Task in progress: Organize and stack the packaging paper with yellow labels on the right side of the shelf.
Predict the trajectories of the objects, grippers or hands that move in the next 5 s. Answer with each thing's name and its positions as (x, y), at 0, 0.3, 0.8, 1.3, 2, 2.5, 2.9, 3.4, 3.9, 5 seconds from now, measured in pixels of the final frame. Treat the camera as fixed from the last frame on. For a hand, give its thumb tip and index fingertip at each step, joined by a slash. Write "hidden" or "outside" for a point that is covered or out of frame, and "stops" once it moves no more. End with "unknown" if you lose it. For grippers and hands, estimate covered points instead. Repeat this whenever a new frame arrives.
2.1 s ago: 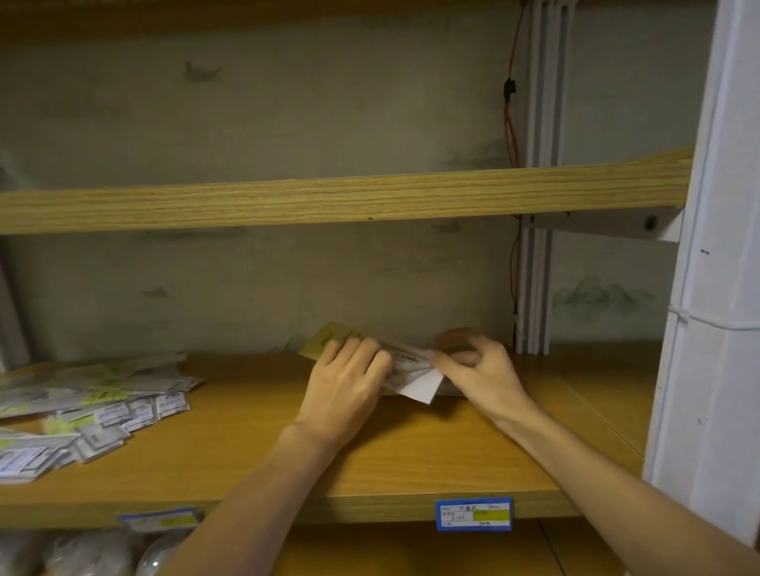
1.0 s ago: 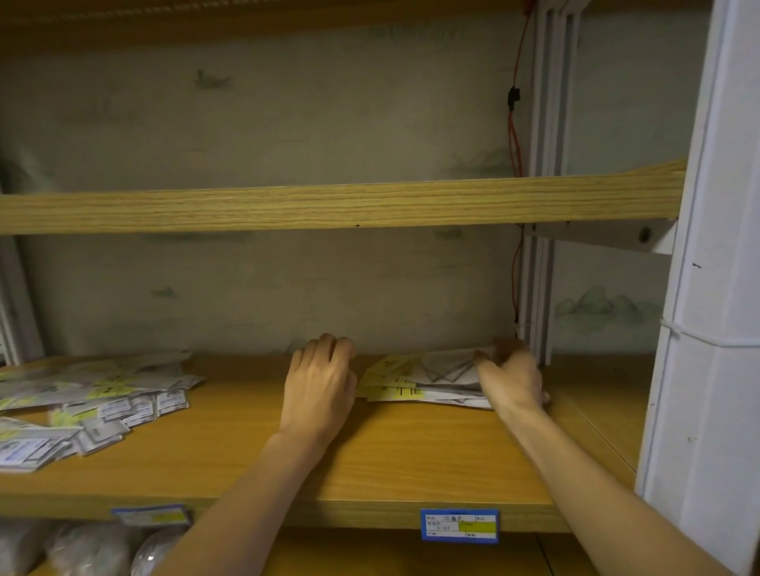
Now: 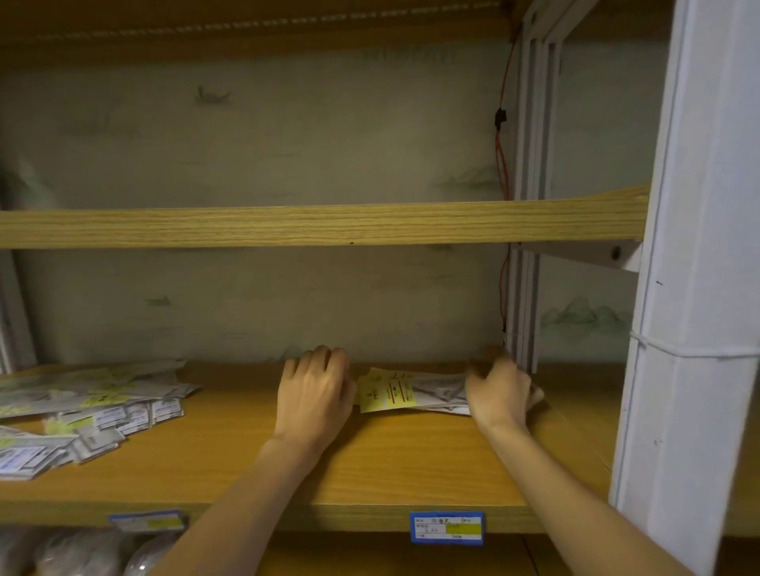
left hand: (341, 383)/(338, 376) (336, 364)/(330, 362) (254, 362)/(250, 361) (154, 365)/(167, 361) outside outside (13, 405)/(16, 403) outside/(8, 403) outside/(21, 387) outside
right hand: (473, 364)/(482, 360) (458, 347)/(460, 347) (375, 329)/(377, 336) (287, 331)/(298, 339) (146, 333)/(147, 340) (64, 351)/(60, 363) (81, 348)/(72, 349) (68, 354)/(56, 356) (64, 357)/(60, 358) (29, 342)/(56, 342)

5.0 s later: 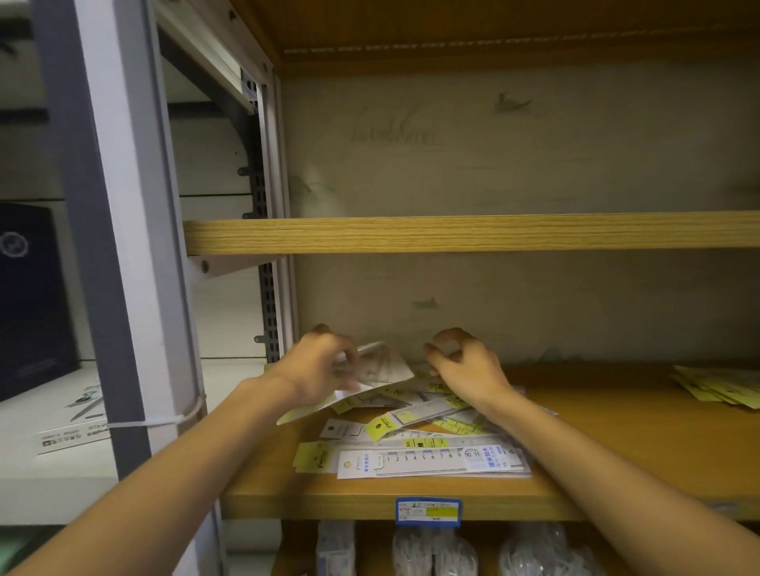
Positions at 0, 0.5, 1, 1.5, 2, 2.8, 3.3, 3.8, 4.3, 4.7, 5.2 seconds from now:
set square packet with yellow header: (349, 379) (414, 356) (448, 346) (444, 352) (431, 352) (427, 349) (473, 336) (525, 337) (596, 341) (690, 335) outside
set square packet with yellow header: hidden hidden (375, 390) (374, 393) (364, 394) (348, 395) (408, 380) (480, 375) (542, 379) (648, 376) (711, 382)
left hand: (360, 384)/(356, 365) (392, 363)/(388, 346) (401, 390)/(409, 383) (389, 384)/(410, 378) (377, 383)/(387, 376) (324, 425)/(351, 393) (373, 398)/(396, 381) (459, 387)/(477, 376) (518, 394)/(538, 382) (633, 387)/(641, 375) (698, 404)/(722, 380)
right hand: (423, 344)/(429, 343) (468, 348)/(465, 337) (498, 338)/(494, 341) (490, 340)/(485, 346) (488, 343)/(480, 349) (487, 349)/(487, 342) (523, 347)/(530, 339) (574, 335)/(570, 338) (646, 348)/(652, 336) (750, 336)/(757, 343) outside

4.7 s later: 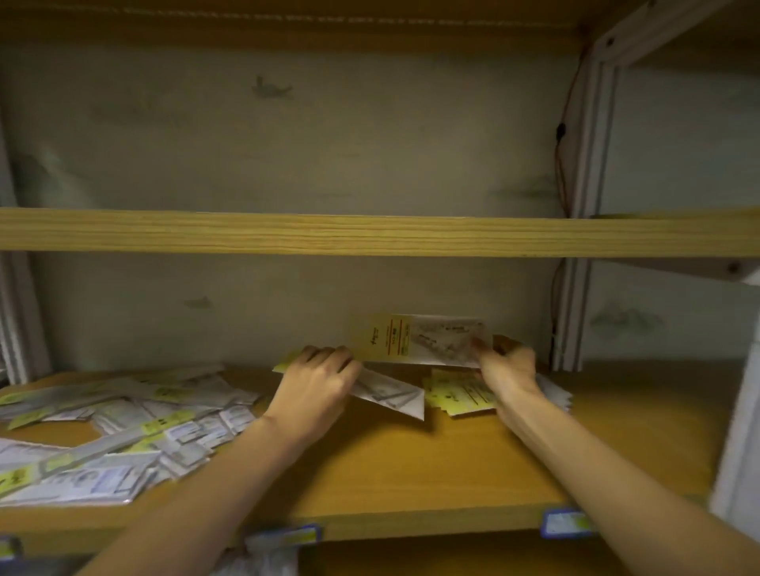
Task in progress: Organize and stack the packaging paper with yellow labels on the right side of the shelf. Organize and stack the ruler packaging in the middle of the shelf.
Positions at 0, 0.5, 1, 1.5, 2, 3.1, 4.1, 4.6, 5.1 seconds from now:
set square packet with yellow header: (424, 340) (501, 363) (503, 377) (513, 393) hidden hidden hidden hidden hidden
set square packet with yellow header: (355, 384) (417, 388) (417, 391) (426, 384) (442, 390) (484, 384) stops
left hand: (328, 395)/(343, 383) (406, 411)/(427, 387) (406, 412)/(428, 387) (429, 390)/(433, 383) (435, 386)/(449, 374) (411, 398)/(420, 380) (435, 386)/(424, 388) (416, 378)/(399, 381) (307, 380)/(289, 382)
right hand: (468, 342)/(484, 348) (553, 363)/(557, 350) (545, 371)/(547, 376) (530, 363)/(527, 359) (511, 366)/(508, 370) (539, 372)/(541, 367) (541, 365)/(542, 358) (501, 357)/(501, 347) (398, 363)/(400, 360)

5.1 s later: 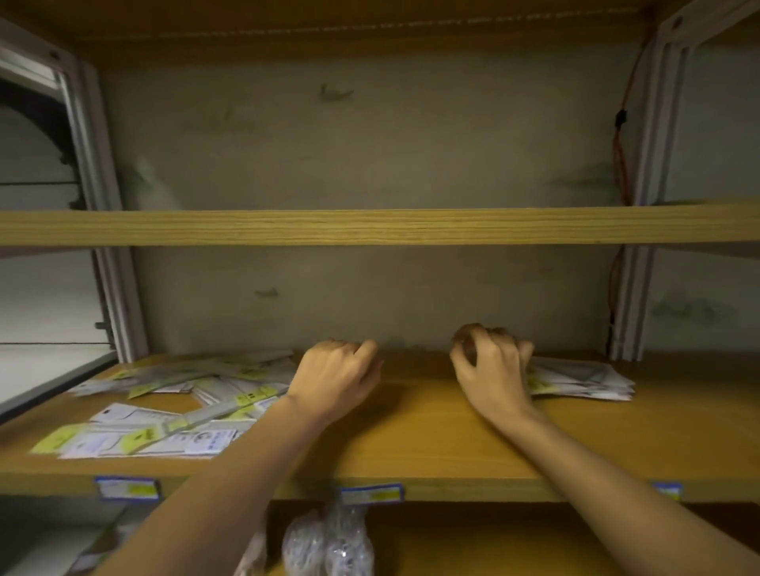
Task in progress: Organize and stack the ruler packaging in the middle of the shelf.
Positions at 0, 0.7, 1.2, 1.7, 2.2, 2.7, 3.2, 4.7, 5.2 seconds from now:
white ruler packet with blue print: (148, 444) (148, 444) (148, 444) (148, 444) (148, 444) (148, 444) (148, 444) (177, 440) (195, 373)
long clear ruler packet with yellow label: hidden hidden (232, 399) (232, 399) (232, 395) (207, 395) (201, 397) (187, 391) (187, 391)
left hand: (377, 360)/(360, 362) (273, 372)/(259, 380) (154, 357)/(150, 357) (206, 362)/(217, 344) (212, 377)/(207, 375) (193, 389)/(178, 385) (191, 389)/(204, 377) (177, 447)/(196, 422) (190, 382)/(207, 359)
right hand: (458, 347)/(459, 345) (365, 350)/(365, 359) (264, 327)/(271, 337) (270, 324)/(275, 335) (270, 318)/(278, 328) (270, 327)/(276, 339) (285, 329)/(290, 339) (268, 346)/(263, 364) (243, 332)/(248, 353)

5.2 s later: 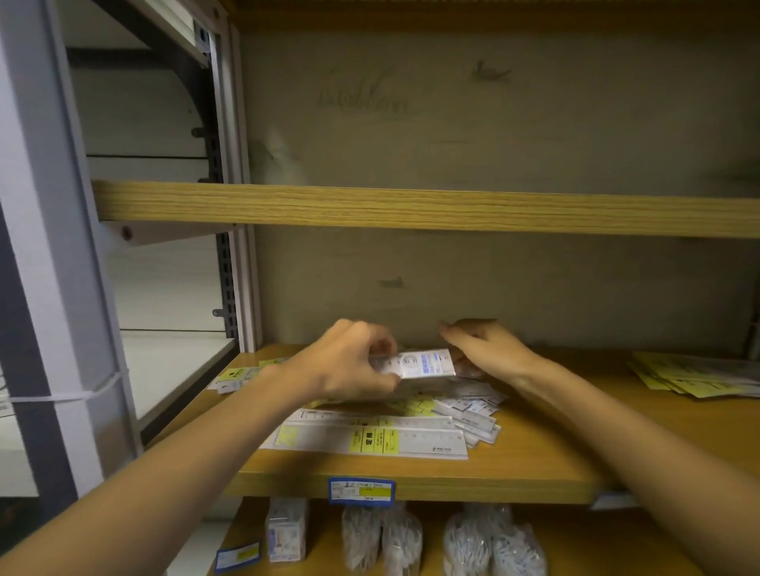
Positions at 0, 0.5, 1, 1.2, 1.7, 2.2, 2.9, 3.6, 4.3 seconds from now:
white ruler packet with blue print: (378, 367) (403, 335) (412, 329) (408, 334) (412, 335) (419, 333) (467, 338) (532, 345) (572, 355)
white ruler packet with blue print: (356, 419) (356, 419) (369, 420) (368, 421) (370, 410) (333, 373) (381, 365) (457, 355) (472, 347)
left hand: (398, 378)/(396, 353) (394, 353)/(393, 330) (386, 419)/(384, 400) (384, 430)/(384, 403) (384, 423)/(382, 402) (368, 357)/(373, 361) (438, 383)/(437, 346) (518, 373)/(521, 340) (524, 360)/(532, 324)
right hand: (437, 325)/(436, 347) (441, 330)/(438, 330) (459, 330)/(456, 326) (452, 333)/(450, 331) (454, 333)/(453, 331) (452, 331)/(449, 330) (509, 332)/(520, 327) (567, 332)/(574, 330) (640, 342)/(643, 343)

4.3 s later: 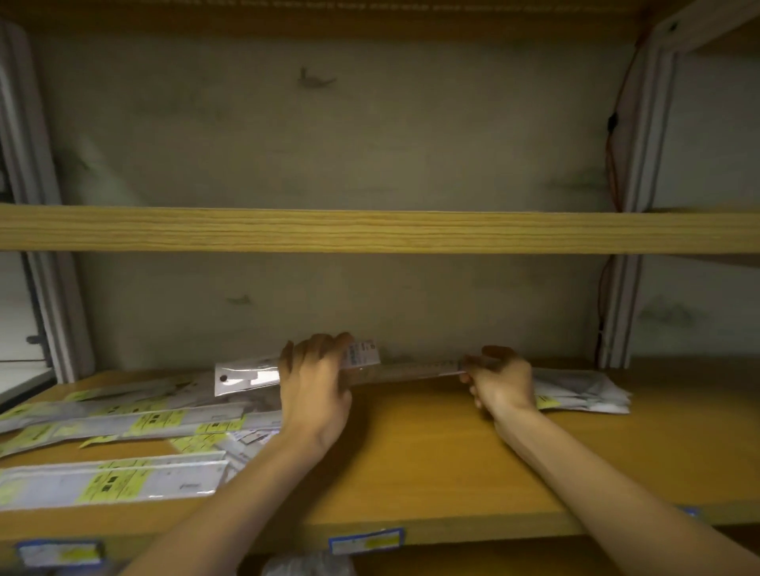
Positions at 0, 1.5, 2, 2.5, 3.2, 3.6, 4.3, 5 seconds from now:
white ruler packet with blue print: (406, 372) (425, 399) (425, 399) (425, 399) hidden hidden hidden hidden
white ruler packet with blue print: (297, 368) (370, 376) (416, 354) (407, 383) (394, 398) stops
left hand: (337, 381)/(348, 342) (403, 397)/(414, 359) (373, 380)/(378, 354) (371, 380)/(376, 359) (383, 375)/(382, 366) (347, 362)/(348, 356) (261, 345)/(260, 341) (146, 389)/(152, 380)
right hand: (467, 355)/(474, 356) (424, 370)/(433, 366) (484, 361)/(479, 350) (468, 372)/(466, 362) (465, 359)/(460, 362) (447, 341)/(444, 342) (369, 331)/(378, 332) (264, 340)/(274, 345)

